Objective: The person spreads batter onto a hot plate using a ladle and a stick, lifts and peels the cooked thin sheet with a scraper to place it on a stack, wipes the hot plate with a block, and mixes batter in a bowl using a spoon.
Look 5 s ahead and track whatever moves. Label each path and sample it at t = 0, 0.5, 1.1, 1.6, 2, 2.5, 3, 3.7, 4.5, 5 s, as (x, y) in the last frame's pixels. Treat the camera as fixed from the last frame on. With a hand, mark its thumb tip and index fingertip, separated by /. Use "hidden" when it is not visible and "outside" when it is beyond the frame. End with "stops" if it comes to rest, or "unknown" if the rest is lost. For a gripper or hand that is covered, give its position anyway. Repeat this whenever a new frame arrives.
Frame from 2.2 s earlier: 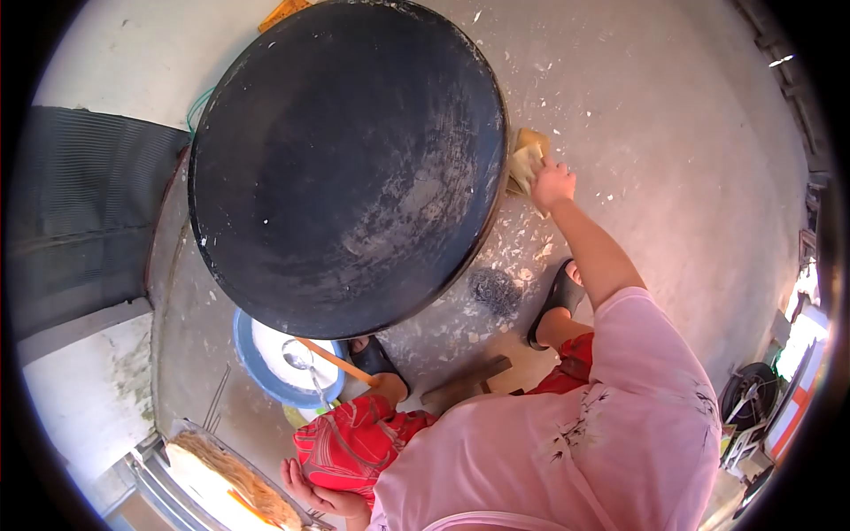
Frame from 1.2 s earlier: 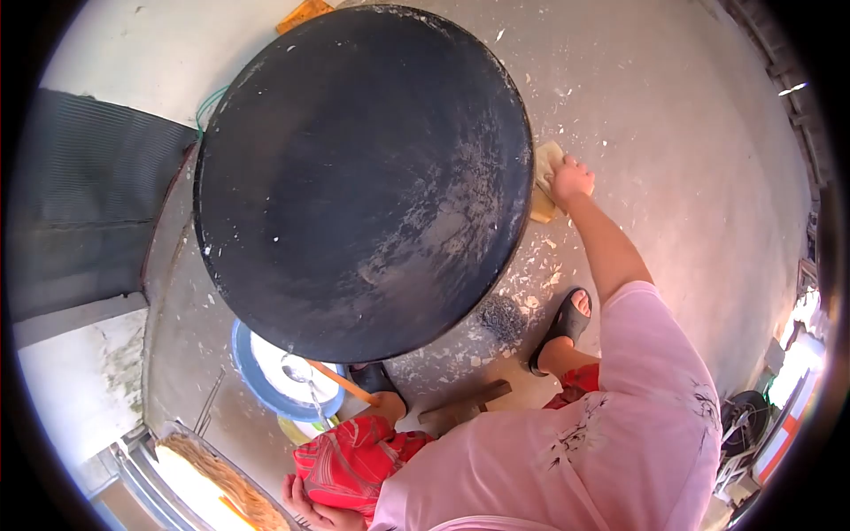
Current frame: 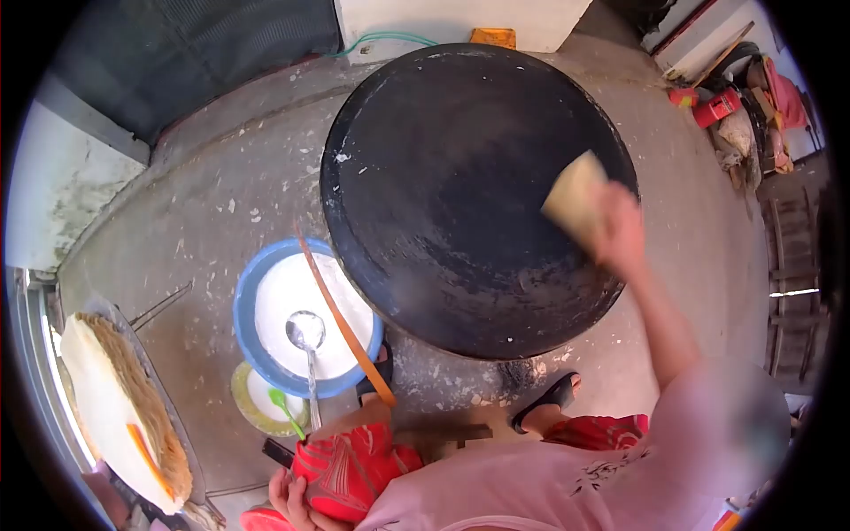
tan wiping block: (580, 202) (327, 162) (351, 104) (469, 428) (470, 366) (467, 373) stops
long flat wooden stick: (341, 324) (341, 324) (341, 324) (341, 324) (341, 324) (342, 330) (451, 216) (290, 344) (278, 399) (273, 401)
left hand: (311, 510)/(299, 478) (334, 500)/(321, 472) (321, 504)/(305, 476) (308, 522)/(298, 500) (306, 523)/(296, 502) (302, 523)/(291, 503) (309, 520)/(298, 505) (291, 497)/(271, 483) (303, 441)/(312, 438) (296, 438)/(304, 435)
right hand: (598, 215)/(596, 187) (354, 166)/(351, 155) (375, 119)/(376, 104) (477, 435)/(474, 406) (464, 371)/(482, 360) (368, 387)/(370, 385) (515, 325)/(498, 279) (374, 407)/(347, 380) (289, 411)/(286, 401) (291, 409)/(281, 411)

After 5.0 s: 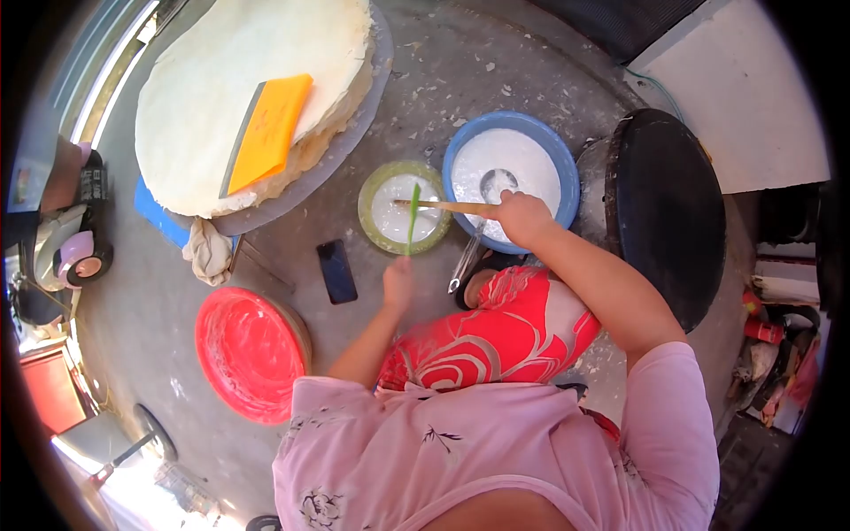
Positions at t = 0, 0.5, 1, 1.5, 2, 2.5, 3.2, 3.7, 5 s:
long flat wooden stick: (456, 207) (515, 209) (616, 263) (626, 275) (631, 283) (631, 283) (630, 285) (629, 271) (623, 283)
metal ladle: (478, 230) (478, 230) (485, 201) (488, 207) (510, 172) (496, 226) (489, 208) (510, 220) (495, 198)
left hand: (403, 258)/(406, 263) (430, 248)/(424, 247) (482, 228)/(487, 238) (475, 232)/(468, 232) (508, 208)/(500, 210) (496, 237)/(497, 242) (482, 234)/(472, 237) (506, 238)/(513, 248) (487, 242)/(495, 250)
right hand: (510, 221)/(484, 218) (586, 246)/(571, 226) (642, 352)/(644, 330) (635, 364)/(641, 343) (635, 372)/(642, 350) (633, 371)/(642, 350) (633, 370)/(642, 347) (639, 366)/(637, 352) (623, 369)/(623, 361)

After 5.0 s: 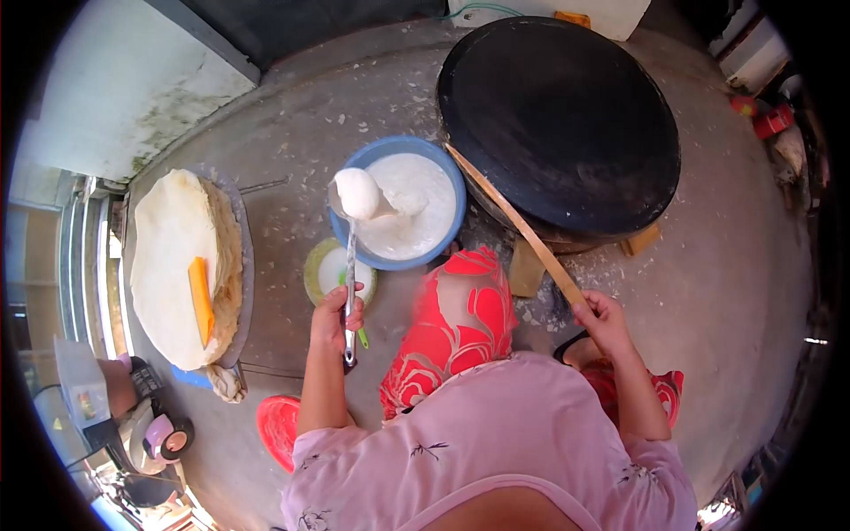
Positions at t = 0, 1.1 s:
long flat wooden stick: (518, 223) (532, 127)
metal ladle: (352, 243) (471, 110)
left hand: (342, 287)/(358, 286) (478, 135)/(480, 135)
right hand: (574, 307)/(572, 297) (581, 195)/(577, 164)

